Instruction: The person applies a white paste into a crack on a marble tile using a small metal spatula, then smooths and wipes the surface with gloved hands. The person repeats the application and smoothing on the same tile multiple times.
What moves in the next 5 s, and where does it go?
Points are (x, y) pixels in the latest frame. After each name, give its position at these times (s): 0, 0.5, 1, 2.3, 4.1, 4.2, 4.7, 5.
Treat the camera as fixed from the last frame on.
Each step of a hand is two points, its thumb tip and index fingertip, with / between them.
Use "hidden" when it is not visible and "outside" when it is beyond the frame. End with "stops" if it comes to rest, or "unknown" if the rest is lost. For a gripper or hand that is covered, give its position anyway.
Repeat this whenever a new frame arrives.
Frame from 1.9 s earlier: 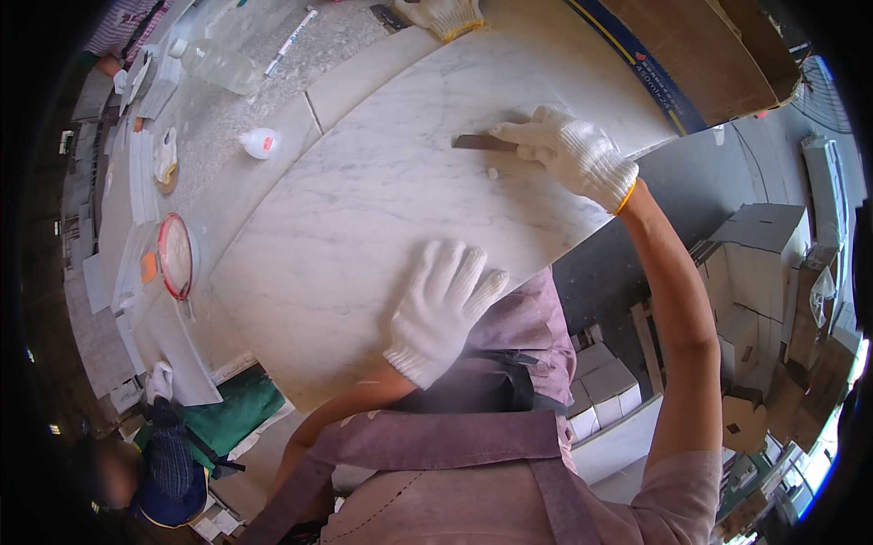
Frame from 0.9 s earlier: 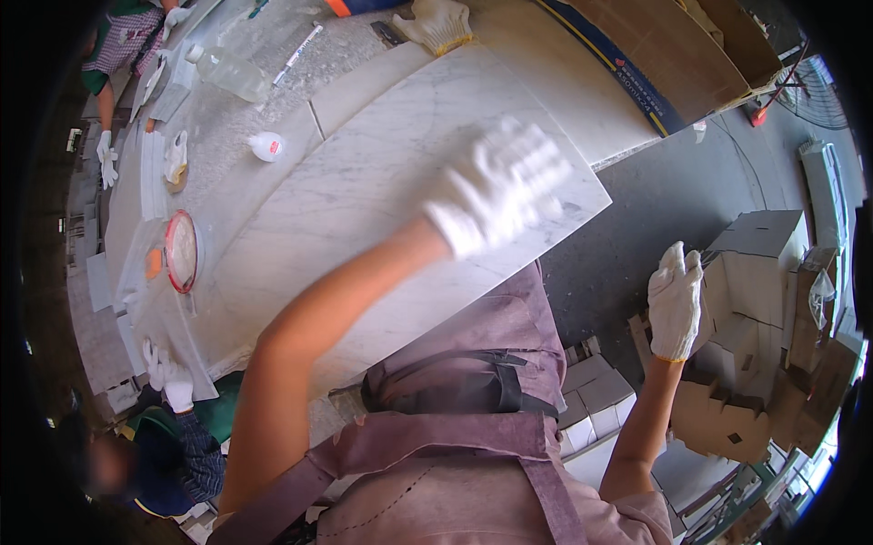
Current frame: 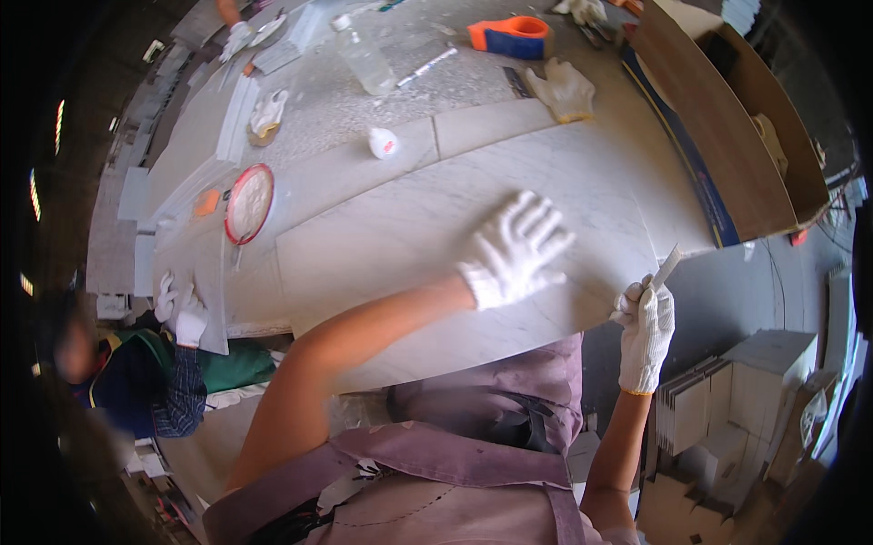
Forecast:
flat metal scraper blade: (667, 267) (654, 228) (642, 235) (662, 243) (645, 239) (645, 240) stops
small paste-covered metal spatula: (235, 256) (235, 256) (235, 256) (482, 211) hidden hidden (251, 248) (297, 272)
left hand: (560, 275)/(570, 231) (570, 317)/(575, 273) (323, 296)/(317, 286) (459, 230)/(464, 211) (375, 329)/(381, 321) (366, 314)/(374, 305) (247, 258)/(240, 248) (250, 266)/(242, 263)
right hand: (652, 289)/(644, 282) (642, 258)/(643, 245) (635, 262)/(640, 249) (642, 268)/(651, 257) (632, 268)/(641, 255) (633, 269)/(642, 255) stops

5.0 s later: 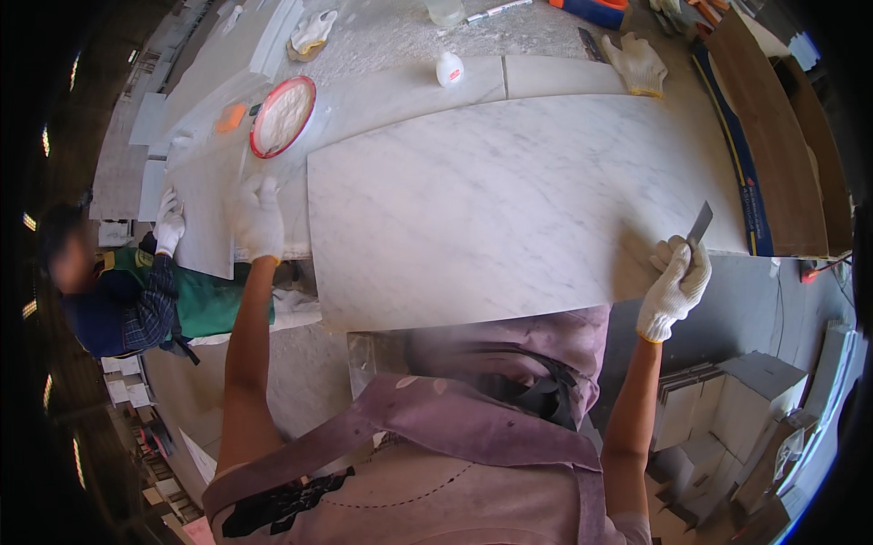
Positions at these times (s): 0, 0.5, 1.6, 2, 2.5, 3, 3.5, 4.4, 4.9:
small paste-covered metal spatula: (325, 193) (519, 296) hidden hidden hidden hidden hidden (249, 160) (376, 240)
left hand: (271, 184)/(262, 182) (484, 368)/(506, 332) (259, 175)/(256, 171) (246, 168)/(244, 167) (460, 285)/(469, 242) (402, 189)/(407, 162) (364, 278)/(362, 252) (249, 171)/(245, 168) (361, 225)/(360, 214)

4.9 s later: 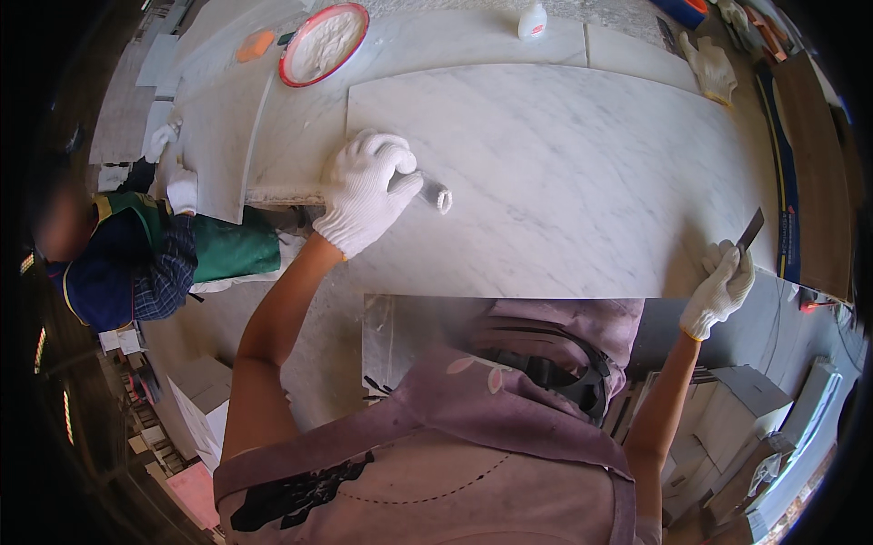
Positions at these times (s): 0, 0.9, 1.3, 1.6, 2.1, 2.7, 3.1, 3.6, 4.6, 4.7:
flat metal scraper blade: (750, 230) (748, 231) (746, 230) (745, 229) (745, 229) (743, 228) (743, 228) (636, 179) (525, 183) (524, 184)
small paste-covered metal spatula: (434, 193) (437, 172) (442, 193) (475, 232) (465, 147) (286, 142) (290, 107) stops
left hand: (408, 174)/(409, 161) (419, 188)/(427, 178) (418, 196)/(426, 191) (459, 226)/(460, 225) (445, 156)/(451, 152) (285, 149)/(286, 139) (278, 113)/(273, 102) (437, 168)/(441, 133) (529, 211)/(526, 204) (525, 212)/(521, 206)
right hand: (733, 251)/(736, 243) (733, 253)/(738, 245) (731, 252)/(739, 246) (731, 252)/(740, 245) (730, 251)/(739, 244) (730, 252)/(738, 243) (728, 252)/(736, 243) (635, 219)/(625, 200) (545, 229)/(533, 219) (544, 229)/(531, 222)

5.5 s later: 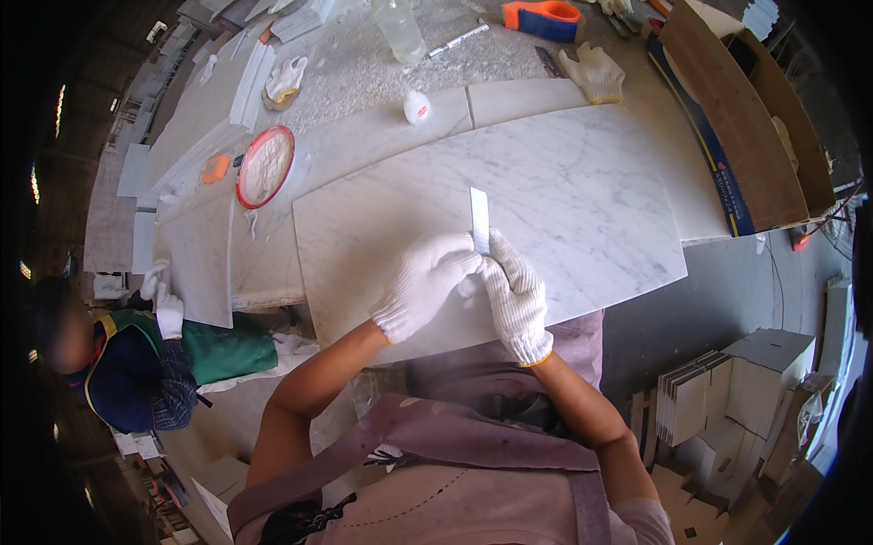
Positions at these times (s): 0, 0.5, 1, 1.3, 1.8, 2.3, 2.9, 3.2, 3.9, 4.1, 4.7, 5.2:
flat metal scraper blade: (479, 221) (501, 232) (511, 248) (514, 255) (505, 252) (509, 254) hidden hidden hidden hidden hidden hidden
left hand: (470, 261)/(472, 249) (471, 261)/(468, 245) (476, 274)/(476, 267) (480, 282)/(481, 278) (480, 273)/(474, 277) (476, 285)/(471, 293) (334, 189)/(335, 181) (261, 158)/(258, 159) (380, 185)/(365, 152) (381, 248)/(374, 211) (459, 362)/(458, 330) (412, 406)/(423, 392)
right hand: (483, 262)/(483, 237) (496, 256)/(497, 237) (485, 258)/(482, 259) (486, 257)/(482, 260) (477, 262)/(475, 261) (485, 258)/(478, 268) (554, 260)/(542, 248) (550, 276)/(549, 259) (398, 330)/(383, 288) (529, 260)/(539, 217) (608, 363)/(618, 351) (628, 269)/(657, 237)

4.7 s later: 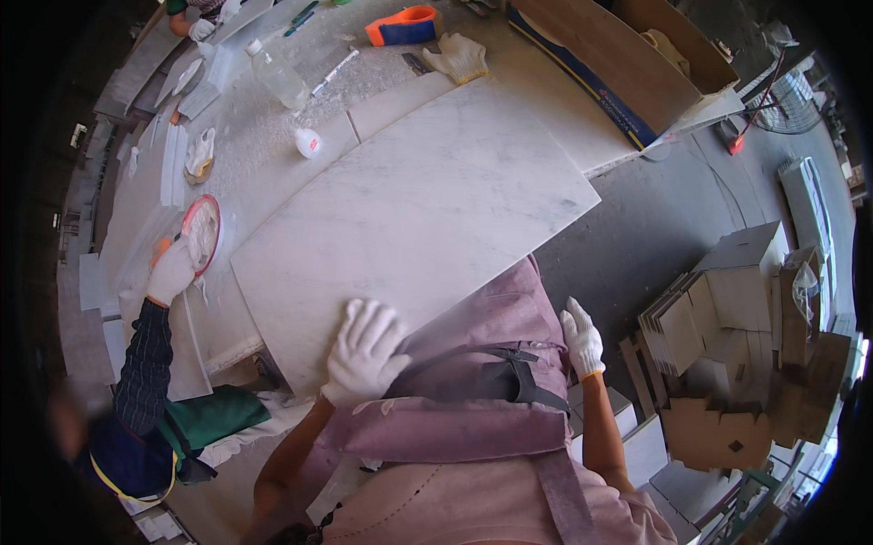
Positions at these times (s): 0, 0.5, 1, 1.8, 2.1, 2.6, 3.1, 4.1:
white marble tile: (409, 225) (409, 225) (409, 225) (409, 225) (409, 225) (409, 225) (409, 225) (410, 246)
left hand: (408, 353)/(399, 325) (383, 409)/(388, 392) (353, 507)/(354, 443) outside outside outside (366, 339)/(364, 307) (284, 369)/(305, 361)
right hand: (567, 316)/(574, 302) (536, 215)/(555, 178) (451, 313)/(448, 257) (519, 191)/(534, 157) (555, 193)/(564, 167) (551, 180)/(557, 157) (597, 264)/(600, 248) (601, 213)/(585, 217)

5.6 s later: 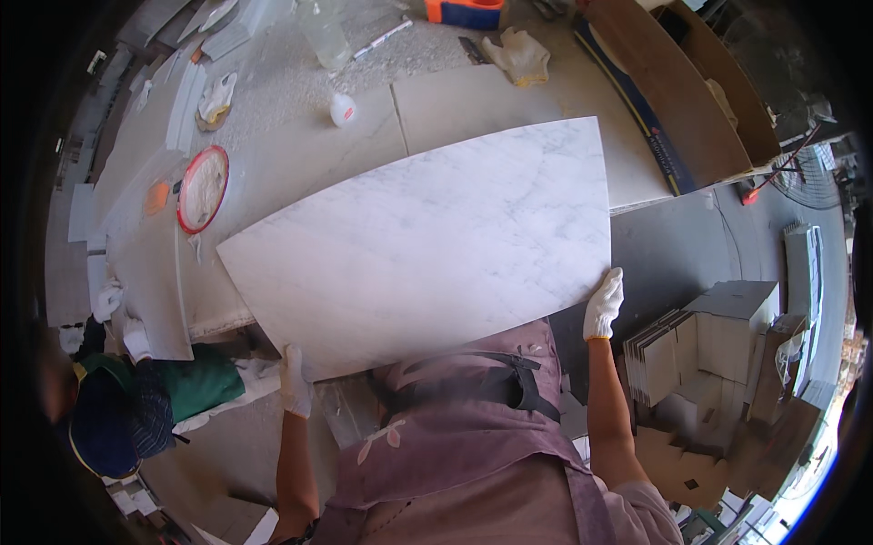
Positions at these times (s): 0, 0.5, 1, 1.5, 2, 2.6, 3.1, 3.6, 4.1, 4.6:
white marble tile: (430, 252) (422, 257) (416, 242) (410, 242) (416, 245) (429, 245) (423, 251) (424, 249) (424, 259) (421, 257)
left hand: (288, 346)/(296, 334) (297, 343)/(305, 337) (304, 341)/(312, 335) (308, 339)/(314, 335) (307, 341)/(311, 337) (248, 308)/(224, 309) (240, 263)/(242, 257) (250, 259)/(254, 253) (250, 265)/(256, 263) (254, 268)/(259, 266)
right hand: (614, 269)/(610, 265) (616, 252)/(612, 247) (605, 212)/(599, 208) (600, 225)/(596, 220) (608, 216)/(600, 213) (606, 222)/(591, 232) (604, 225)/(590, 234) (595, 228)/(590, 235) (583, 227)/(583, 225) (583, 230)/(585, 229)

